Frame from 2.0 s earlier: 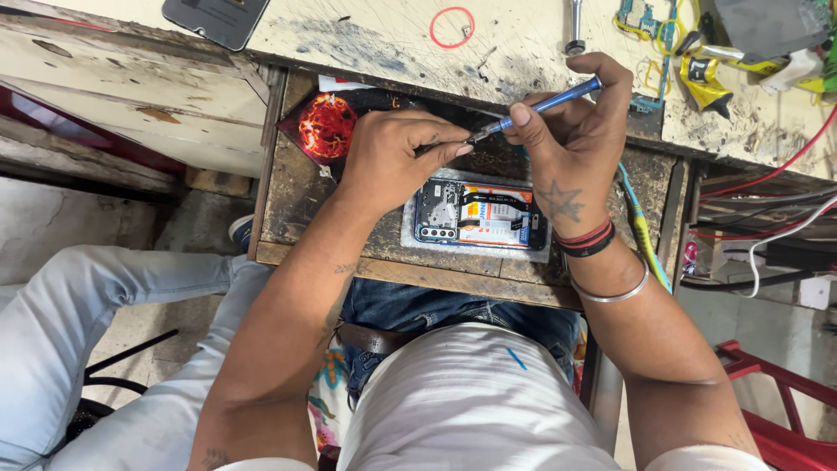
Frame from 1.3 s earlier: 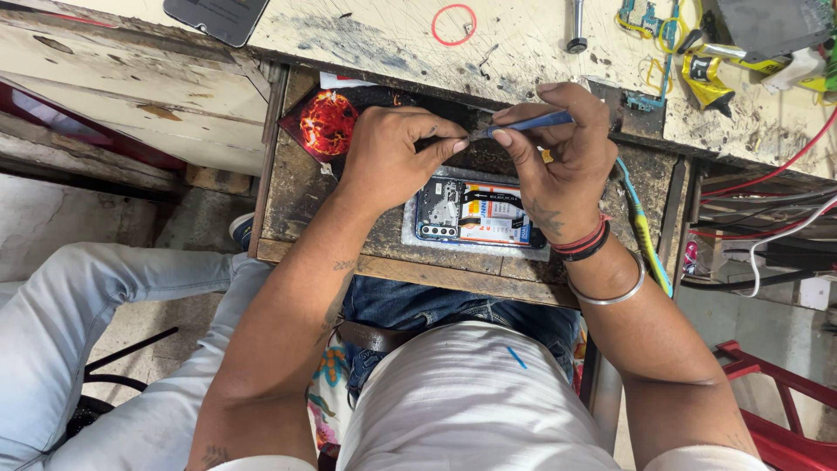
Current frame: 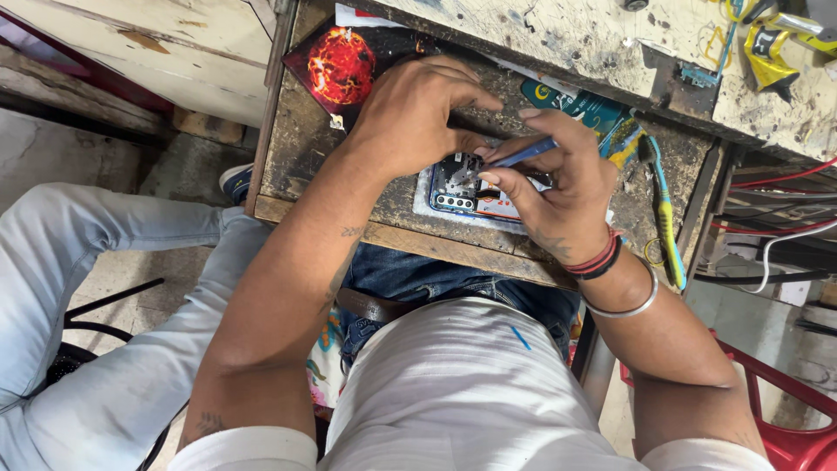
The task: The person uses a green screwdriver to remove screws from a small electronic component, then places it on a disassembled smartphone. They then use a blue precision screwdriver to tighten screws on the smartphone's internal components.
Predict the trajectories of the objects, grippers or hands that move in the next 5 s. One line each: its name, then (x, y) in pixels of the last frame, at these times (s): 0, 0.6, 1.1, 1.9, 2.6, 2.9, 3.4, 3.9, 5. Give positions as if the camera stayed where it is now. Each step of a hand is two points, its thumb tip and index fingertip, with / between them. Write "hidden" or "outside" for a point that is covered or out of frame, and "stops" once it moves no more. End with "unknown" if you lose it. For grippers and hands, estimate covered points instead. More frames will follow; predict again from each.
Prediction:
blue precision screwdriver: (518, 157) (502, 155) (477, 158) (472, 166) (460, 173) (473, 158) (492, 141) (561, 93) (566, 94)
left hand: (483, 154)/(494, 101) (484, 151)/(497, 101) (478, 145)/(492, 102) (478, 145)/(490, 102) (474, 136)/(490, 99) (468, 142)/(489, 100) (478, 145)/(489, 99) (490, 145)/(484, 111) (484, 121)/(478, 101)
right hand: (487, 170)/(533, 114) (474, 169)/(513, 112) (459, 173)/(470, 133) (457, 180)/(462, 137) (456, 179)/(450, 140) (448, 182)/(454, 130) (475, 157)/(501, 97) (542, 94)/(603, 52) (545, 96)/(612, 55)

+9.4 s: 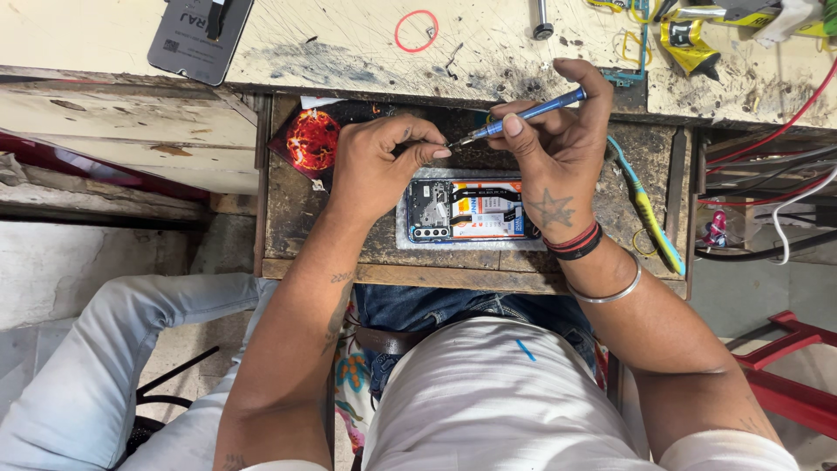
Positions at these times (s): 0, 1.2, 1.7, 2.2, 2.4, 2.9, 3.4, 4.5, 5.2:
blue precision screwdriver: (522, 116) (520, 122) (518, 122) (519, 119) (524, 123) (488, 174) (467, 186) (460, 198) (420, 211)
left hand: (447, 150)/(437, 137) (452, 153)/(439, 141) (453, 151)/(443, 136) (452, 141)/(442, 127) (439, 135)/(434, 121) (453, 166)/(453, 151) (459, 174)/(459, 155) stops
right hand: (509, 118)/(560, 72) (499, 126)/(553, 84) (498, 126)/(551, 84) (497, 126)/(550, 83) (503, 129)/(560, 84) (459, 192)/(493, 132) (445, 200)/(463, 146) (445, 213)/(448, 164) (427, 219)/(416, 184)

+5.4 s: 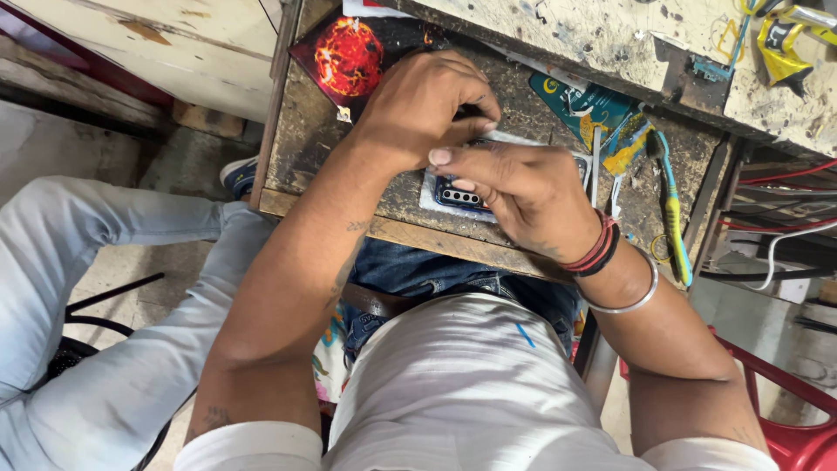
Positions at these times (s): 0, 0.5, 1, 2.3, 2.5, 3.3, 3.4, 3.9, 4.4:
blue precision screwdriver: (449, 175) (448, 172) (468, 158) (560, 106) (561, 107) (552, 111) (549, 112) (566, 105) (525, 119)
left hand: (494, 136)/(486, 114) (486, 135)/(482, 115) (477, 132)/(479, 113) (475, 116)/(474, 98) (474, 118)/(474, 98) (482, 125)/(473, 101) (482, 125)/(474, 101) (475, 91)/(475, 68) (483, 124)/(483, 88)
right hand: (449, 179)/(445, 147) (450, 181)/(450, 144) (447, 182)/(446, 133) (542, 109)/(601, 79) (539, 109)/(597, 79) (531, 109)/(588, 83) (530, 109)/(586, 81) (540, 107)/(608, 70) (494, 128)/(550, 80)

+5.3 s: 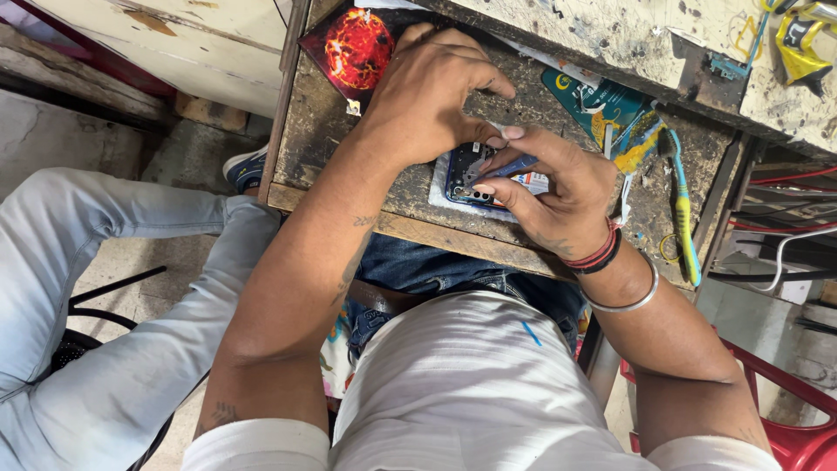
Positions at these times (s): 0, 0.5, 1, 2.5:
blue precision screwdriver: (505, 169) (504, 171) (464, 193) (459, 193)
right hand: (480, 184)/(508, 132) (479, 190)/(504, 138) (464, 210)/(469, 183) (464, 208)/(458, 181)

